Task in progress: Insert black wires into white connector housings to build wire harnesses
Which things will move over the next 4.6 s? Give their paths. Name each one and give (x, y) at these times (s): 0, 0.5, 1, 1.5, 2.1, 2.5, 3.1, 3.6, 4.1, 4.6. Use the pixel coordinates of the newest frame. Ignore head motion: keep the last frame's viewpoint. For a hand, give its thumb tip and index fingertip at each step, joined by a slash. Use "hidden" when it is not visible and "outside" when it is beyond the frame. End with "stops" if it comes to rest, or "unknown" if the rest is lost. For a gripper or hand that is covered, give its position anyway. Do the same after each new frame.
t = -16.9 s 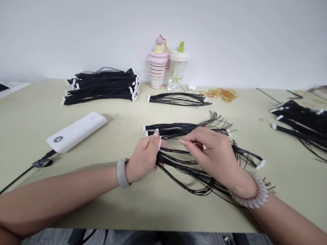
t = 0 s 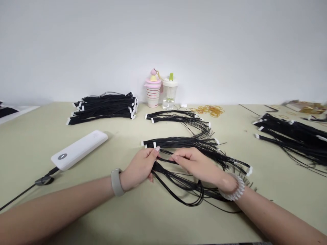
black wire harness with white connectors: (183, 181) (180, 173) (179, 177) (184, 187) (184, 186) (184, 183) (183, 186) (183, 188) (185, 192) (181, 177)
left hand: (162, 148)/(160, 160) (155, 144)/(156, 154) (151, 146)/(155, 154) (157, 153)/(160, 161) (160, 152)/(161, 163) (159, 150)/(159, 161) (158, 152)/(161, 163) (163, 155)/(161, 171) (165, 157)/(164, 171) (156, 146)/(156, 158)
right hand: (173, 156)/(172, 164) (186, 152)/(186, 147) (181, 168)/(190, 173) (167, 181)/(165, 185) (174, 173)/(181, 182) (214, 130)/(212, 126) (180, 158)/(180, 162) (174, 158)/(176, 165) (172, 161)/(173, 166) (186, 165)/(204, 174)

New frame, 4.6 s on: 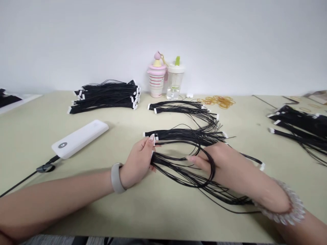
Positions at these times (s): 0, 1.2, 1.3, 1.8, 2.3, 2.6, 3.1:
black wire harness with white connectors: (185, 171) (185, 178) (187, 180) stops
left hand: (157, 137)/(157, 150) (158, 141)/(159, 154) (158, 141)/(159, 154) (159, 142)/(160, 155) (161, 144)/(162, 156) (161, 144)/(162, 157) (161, 144)/(160, 159)
right hand: (190, 159)/(211, 170) (205, 139)/(204, 139) (218, 124)/(215, 119) (185, 149)/(184, 152) (179, 149)/(180, 152) (178, 150)/(180, 152) (178, 153)/(179, 154)

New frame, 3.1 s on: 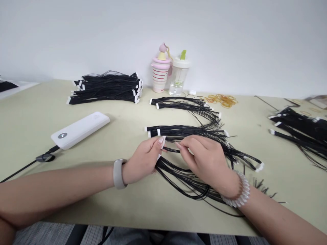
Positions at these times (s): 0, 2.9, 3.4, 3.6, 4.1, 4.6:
black wire harness with white connectors: (188, 178) (190, 173) (189, 170) (189, 174) (188, 183) (186, 183)
left hand: (164, 139)/(162, 154) (160, 136)/(160, 150) (159, 133)/(160, 147) (159, 134)/(160, 147) (162, 139)/(159, 153) (164, 139)/(165, 150)
right hand: (181, 149)/(181, 150) (193, 149)/(193, 153) (198, 161)/(219, 165) unknown

